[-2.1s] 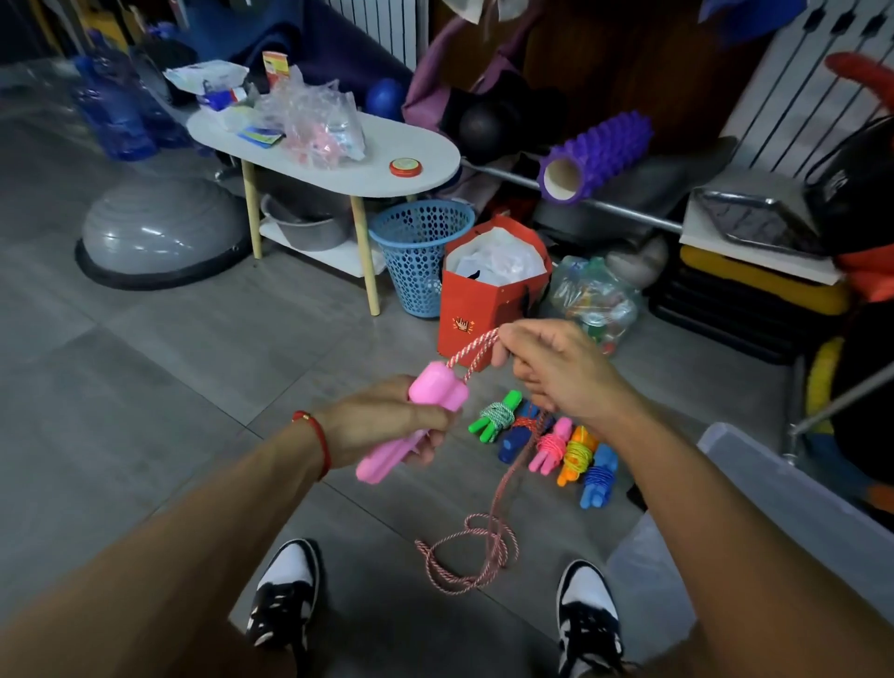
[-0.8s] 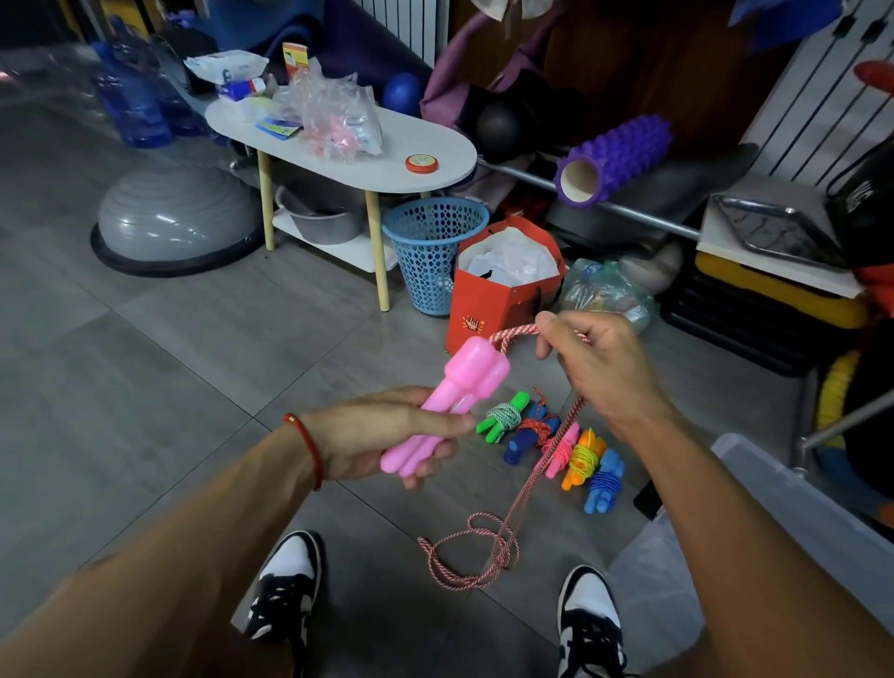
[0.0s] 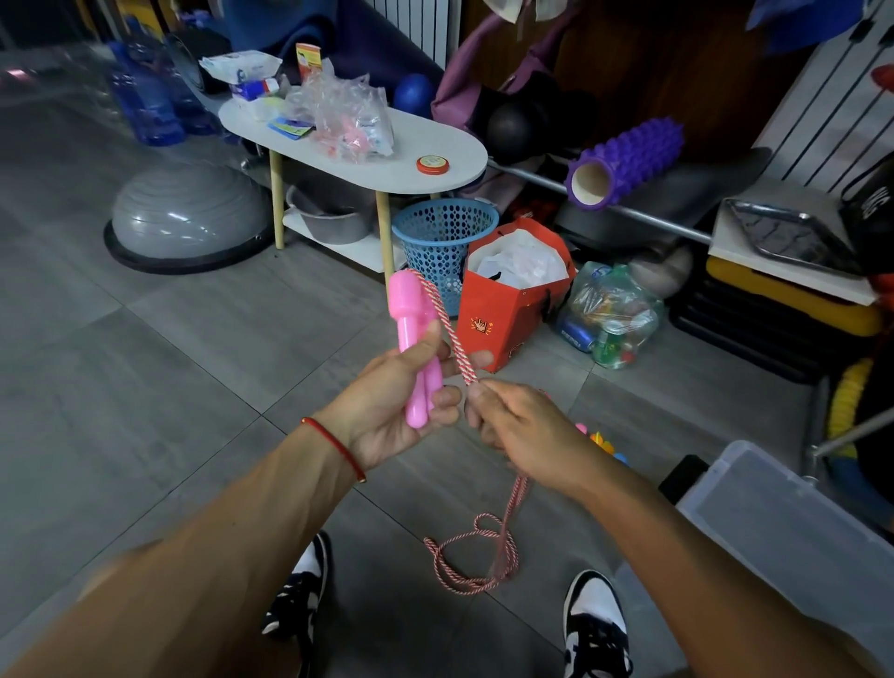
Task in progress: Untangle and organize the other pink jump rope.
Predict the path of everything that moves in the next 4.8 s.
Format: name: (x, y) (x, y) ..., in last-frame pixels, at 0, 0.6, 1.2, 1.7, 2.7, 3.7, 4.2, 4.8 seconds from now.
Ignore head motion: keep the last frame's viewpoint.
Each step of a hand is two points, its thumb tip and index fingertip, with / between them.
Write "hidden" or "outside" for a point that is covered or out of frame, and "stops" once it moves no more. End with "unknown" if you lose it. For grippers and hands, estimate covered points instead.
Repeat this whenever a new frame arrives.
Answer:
pink jump rope with red-and-white striped cord: (418, 345) (439, 375) (472, 416) (464, 422) (464, 396) (501, 456) (451, 424) (518, 536)
left hand: (447, 325)/(448, 356) (430, 321)/(450, 385) (458, 406)/(457, 399) (441, 449)/(455, 403) (474, 463)/(433, 397) (487, 530)/(463, 446) (449, 478)/(424, 427) (507, 589)/(489, 501)
right hand: (471, 383)/(473, 425) (480, 420)/(489, 440) (453, 456)/(460, 377) (457, 452)/(468, 393) (478, 438)/(473, 474) (516, 444)/(525, 439) (469, 497)/(496, 504) (495, 473)/(503, 467)

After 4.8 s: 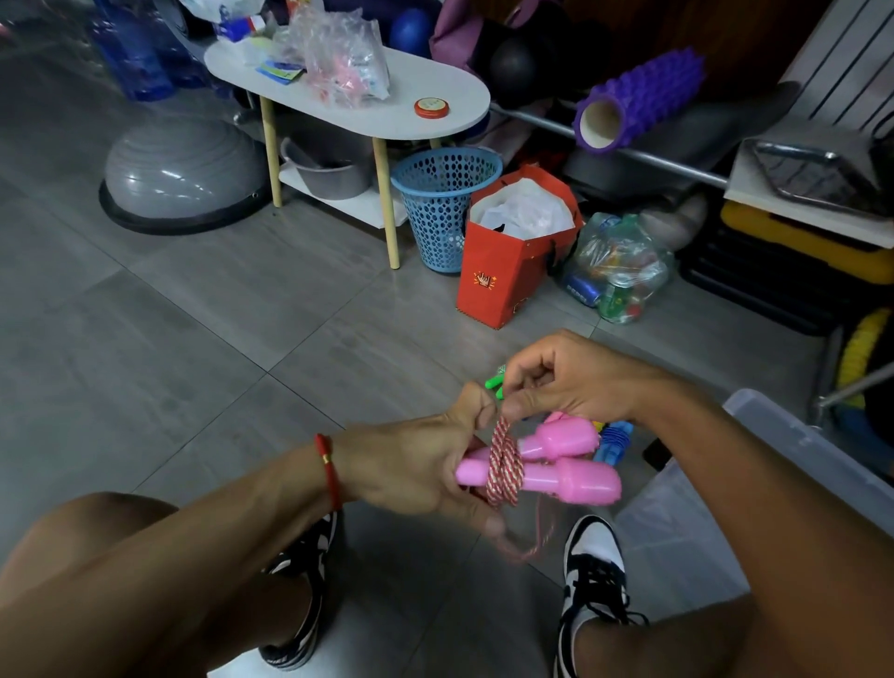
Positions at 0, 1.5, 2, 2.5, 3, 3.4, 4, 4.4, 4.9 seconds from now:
pink jump rope with red-and-white striped cord: (514, 471) (471, 377) (437, 397) (468, 386) (430, 379) (474, 476) (441, 322) (435, 353) (456, 385)
left hand: (503, 520)/(486, 438) (466, 436)/(433, 367) (421, 427)/(408, 372) (452, 463)/(453, 396) (442, 435)/(406, 369) (461, 547)/(455, 442) (419, 289)/(431, 356) (474, 356)/(425, 367) (478, 442)/(437, 379)
right hand: (491, 411)/(500, 407) (498, 393)/(509, 394) (463, 404)/(471, 403) (478, 397)/(498, 402) (447, 431)/(459, 423) (468, 461)/(493, 423) (465, 361)/(456, 390) (464, 395)/(480, 395) (468, 400)/(477, 394)

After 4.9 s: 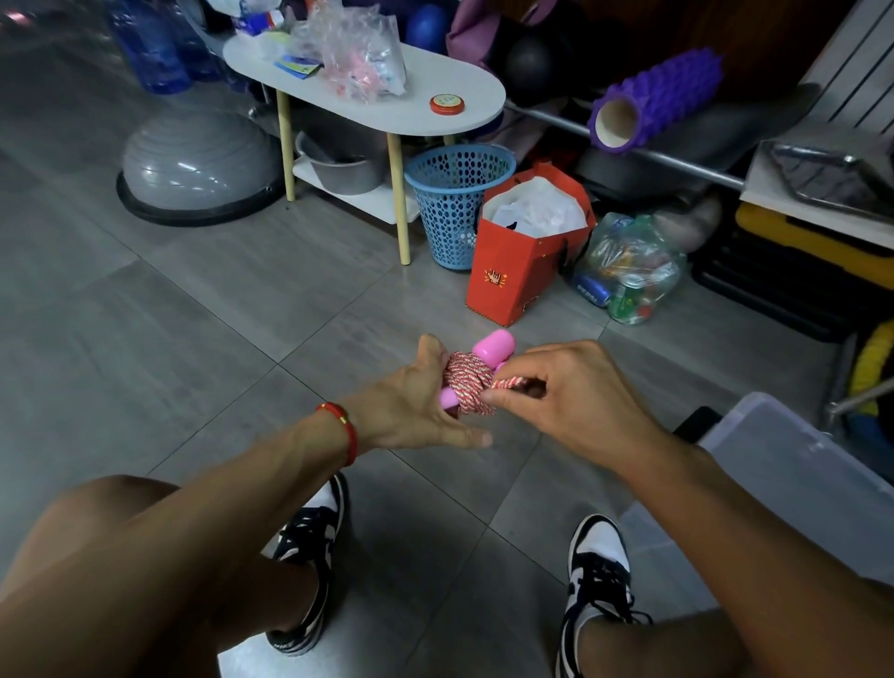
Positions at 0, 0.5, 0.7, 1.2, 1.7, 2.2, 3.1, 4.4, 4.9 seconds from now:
pink jump rope with red-and-white striped cord: (469, 377) (464, 347) (467, 343) (468, 330) (475, 318) (468, 314) (463, 307) (469, 313) (471, 314)
left hand: (490, 434)/(450, 371) (477, 390)/(474, 364) (469, 364)/(485, 372) (479, 380)/(435, 351) (503, 380)/(451, 346) (492, 364)/(456, 338) (463, 351)/(453, 313) (465, 344)/(446, 327) (461, 355)/(452, 331)
right hand: (482, 392)/(490, 387) (488, 361)/(485, 343) (493, 359)/(487, 341) (488, 363)/(489, 345) (483, 359)/(484, 351) (493, 342)/(495, 325) (468, 351)/(494, 334) (481, 346)/(488, 354) (463, 348)/(474, 358)

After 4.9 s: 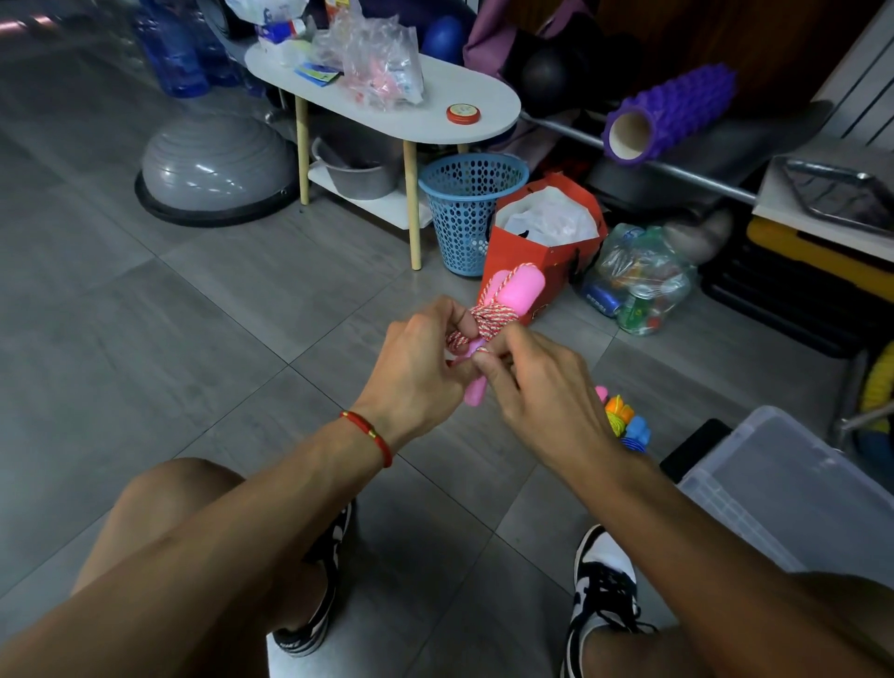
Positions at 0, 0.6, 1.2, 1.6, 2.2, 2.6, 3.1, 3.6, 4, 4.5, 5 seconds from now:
pink jump rope with red-and-white striped cord: (490, 320) (484, 323) (475, 356) (484, 335) (504, 363) (509, 352) (504, 356) (506, 353) (507, 342) (494, 336) (479, 352)
left hand: (479, 360)/(471, 336) (496, 367)/(471, 309) (494, 399)/(469, 348) (486, 338)/(489, 348) (502, 348)/(505, 367) (476, 361)/(471, 335) (478, 364)/(471, 353) (474, 344)/(475, 341) (471, 315)/(470, 323) (475, 297)/(470, 298) (466, 297)/(461, 299)
right hand: (482, 353)/(493, 363) (499, 341)/(492, 348) (490, 345)/(483, 348) (530, 308)/(515, 290) (478, 378)/(475, 318) (488, 364)/(487, 335) (479, 372)/(485, 343) (486, 358)/(491, 335) (474, 331)/(491, 320) (476, 310)/(506, 317) (480, 303)/(482, 307)

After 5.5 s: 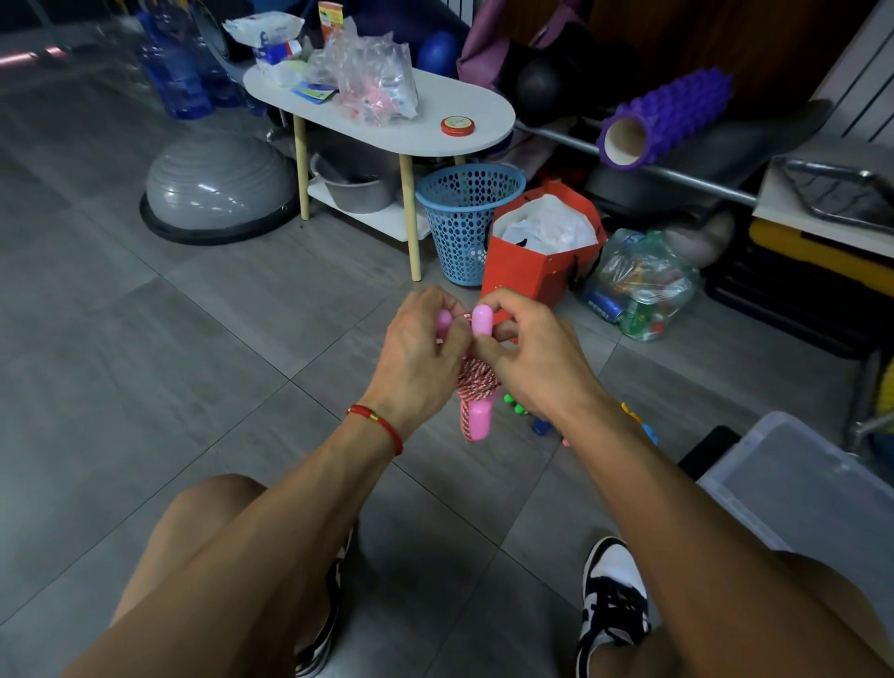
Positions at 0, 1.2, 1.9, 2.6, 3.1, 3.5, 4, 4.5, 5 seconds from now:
pink jump rope with red-and-white striped cord: (476, 375) (450, 357) (456, 354) (445, 356) (446, 363) (448, 358) (463, 344) (463, 361) (468, 375)
left hand: (460, 318)/(461, 320) (472, 381)/(461, 349) (473, 386)/(471, 345) (463, 337)/(495, 307) (444, 341)/(485, 311) (443, 329)/(475, 318) (448, 288)/(480, 312) (467, 288)/(515, 318) (485, 348)/(507, 336)
right hand: (471, 325)/(474, 319) (491, 316)/(510, 316) (498, 339)/(515, 337) (499, 329)/(514, 325) (488, 340)/(493, 342) (490, 342)/(501, 332) (491, 353)/(511, 345) (473, 355)/(483, 322) (513, 338)/(494, 333)

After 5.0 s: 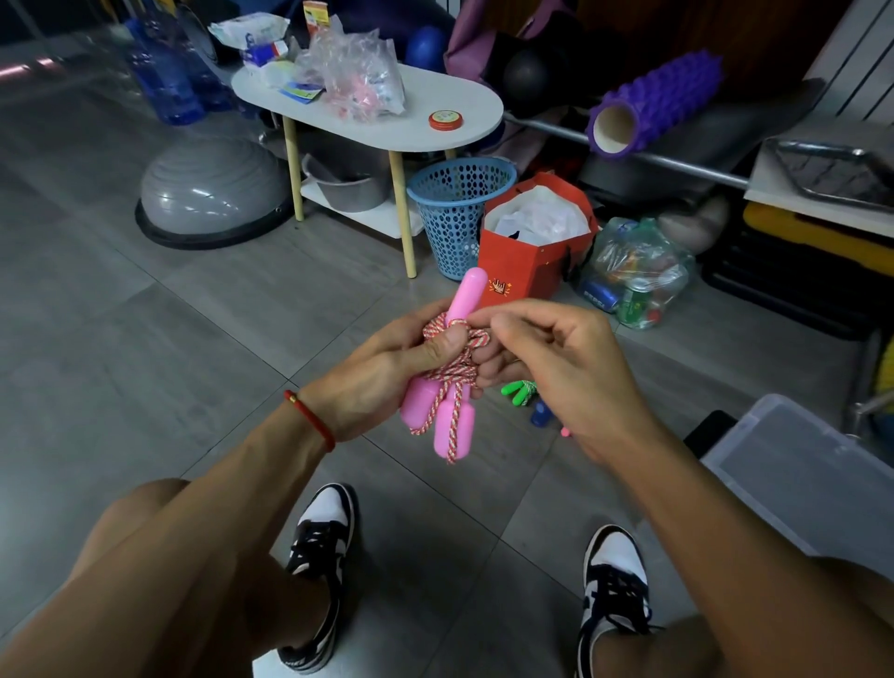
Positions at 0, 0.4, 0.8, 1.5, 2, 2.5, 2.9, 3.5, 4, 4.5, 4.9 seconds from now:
pink jump rope with red-and-white striped cord: (451, 365) (450, 391) (453, 377) (449, 384) (450, 384) (448, 385) (451, 370) (449, 369) (462, 374) (519, 457) (582, 420)
left hand: (467, 337)/(490, 325) (472, 365)/(481, 307) (471, 346)/(495, 308) (471, 352)/(485, 326) (466, 350)/(480, 343) (470, 354)/(468, 345) (478, 351)/(476, 336) (480, 383)/(474, 348) (498, 391)/(485, 315) (531, 493)/(519, 419) (592, 398)/(550, 343)
right hand: (494, 326)/(475, 322) (469, 367)/(471, 351) (491, 359)/(495, 353) (471, 374)/(480, 361) (472, 356)/(482, 349) (476, 359)/(479, 351) (488, 353)/(481, 353) (495, 357)/(497, 370) (522, 374)/(528, 383) (530, 496)/(524, 410) (584, 445)/(580, 450)

